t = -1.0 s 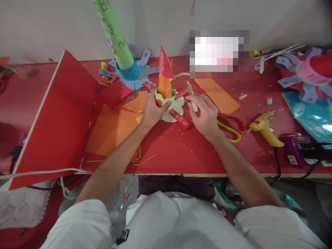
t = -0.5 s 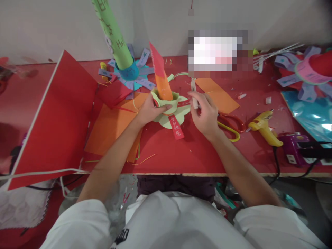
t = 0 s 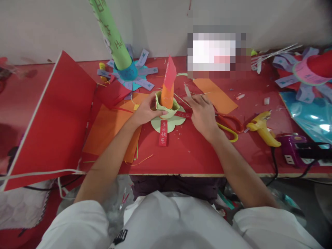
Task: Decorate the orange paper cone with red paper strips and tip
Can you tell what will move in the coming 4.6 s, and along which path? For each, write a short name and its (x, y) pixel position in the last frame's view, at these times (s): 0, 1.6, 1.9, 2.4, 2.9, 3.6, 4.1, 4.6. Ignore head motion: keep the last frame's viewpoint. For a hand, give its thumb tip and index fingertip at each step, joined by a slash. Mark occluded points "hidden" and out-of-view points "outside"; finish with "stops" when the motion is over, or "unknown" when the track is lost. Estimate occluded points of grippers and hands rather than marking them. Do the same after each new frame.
orange paper cone with red tip and green flower base: (167, 103) (169, 109) (171, 109) stops
yellow hot glue gun: (261, 125) (261, 125) (261, 125) (261, 125) (261, 125) (261, 125) (260, 124) (271, 123)
left hand: (169, 115)/(166, 95) (169, 122)/(171, 104) (168, 121)/(172, 101) (166, 112)/(171, 94) (168, 118)/(174, 93) (169, 123)/(175, 96) (172, 127)/(175, 96) (172, 127)/(175, 100)
right hand: (195, 107)/(183, 98) (171, 117)/(175, 98) (173, 116)/(175, 100) (175, 115)/(179, 104) (173, 120)/(175, 119) (264, 123)/(269, 121) (260, 136)/(268, 127) (258, 131)/(263, 125)

